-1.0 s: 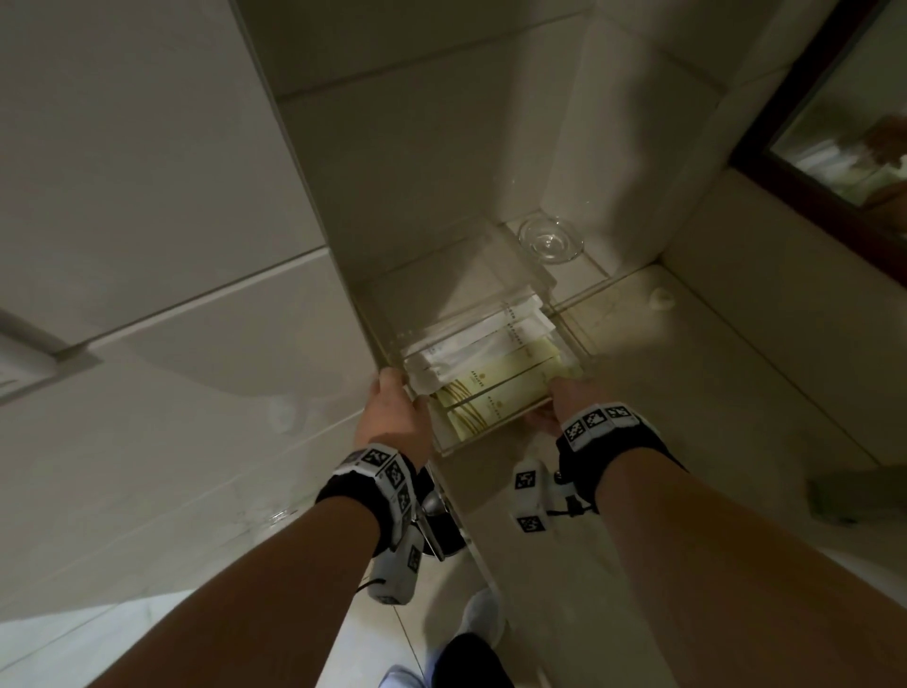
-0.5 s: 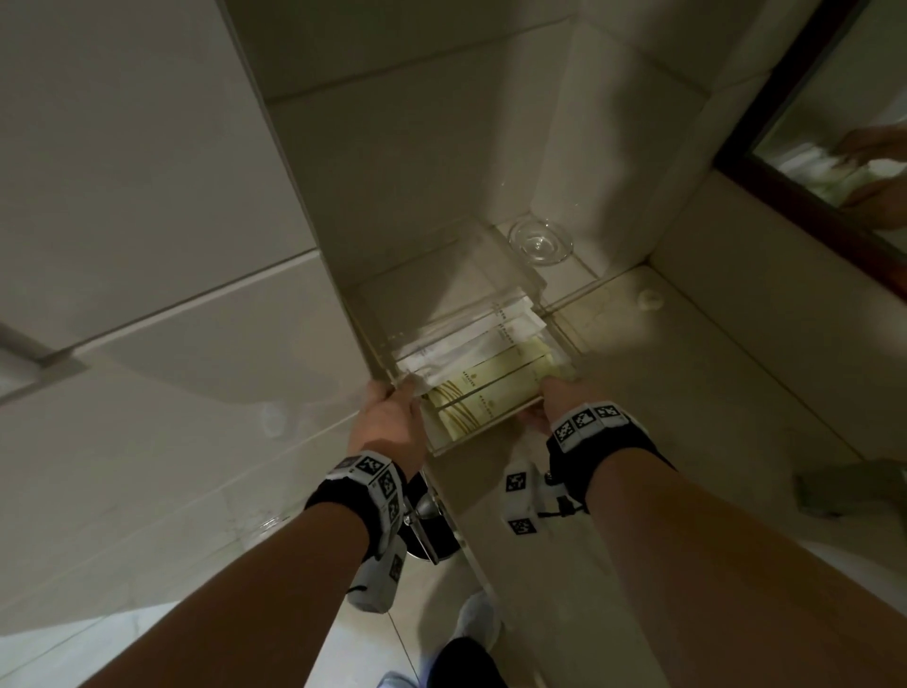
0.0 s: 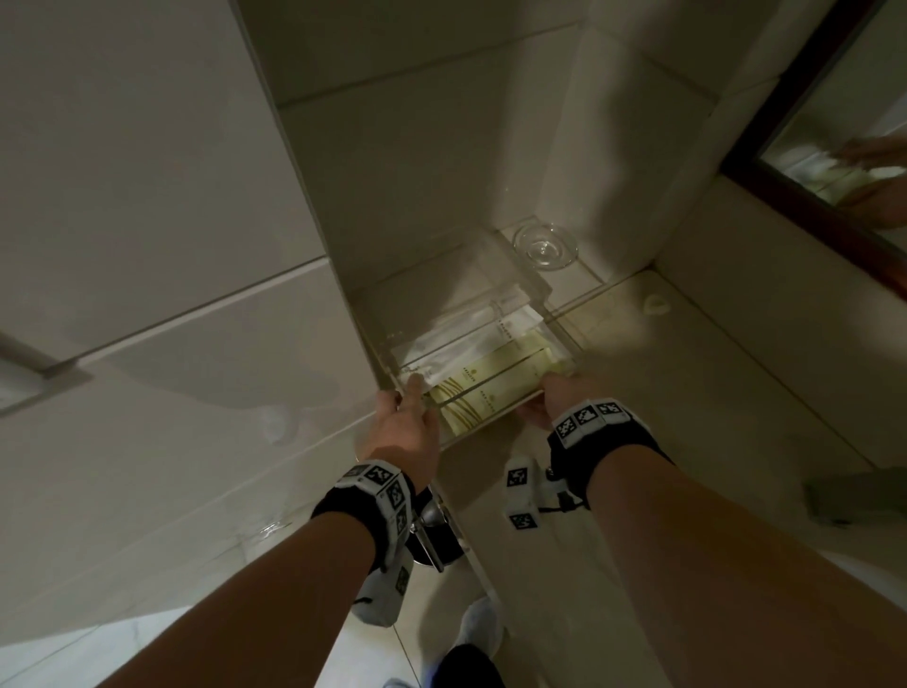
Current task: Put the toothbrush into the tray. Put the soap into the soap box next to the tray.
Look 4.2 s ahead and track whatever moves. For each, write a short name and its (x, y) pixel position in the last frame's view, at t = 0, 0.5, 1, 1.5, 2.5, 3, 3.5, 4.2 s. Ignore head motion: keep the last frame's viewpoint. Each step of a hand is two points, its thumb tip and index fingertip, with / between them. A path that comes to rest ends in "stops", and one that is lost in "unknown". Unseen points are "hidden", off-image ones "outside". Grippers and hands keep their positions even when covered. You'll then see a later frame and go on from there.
clear tray with toiletry packets: (482, 370) (464, 340) (450, 321) (437, 310) (391, 322) stops
small round white soap: (655, 305) (655, 305) (655, 305) (655, 305) (655, 305) (655, 305) (657, 307) (586, 265)
left hand: (433, 404)/(423, 376) (431, 396)/(414, 378) (454, 389)/(451, 388) (472, 380)/(451, 344) (679, 290)/(676, 300) unknown
right hand: (535, 384)/(531, 385) (502, 353)/(511, 370) (516, 323)/(501, 338) (515, 282)/(491, 315) (763, 292)/(722, 315) (726, 275)/(696, 295) (687, 285)/(670, 294) (610, 261)/(609, 256)

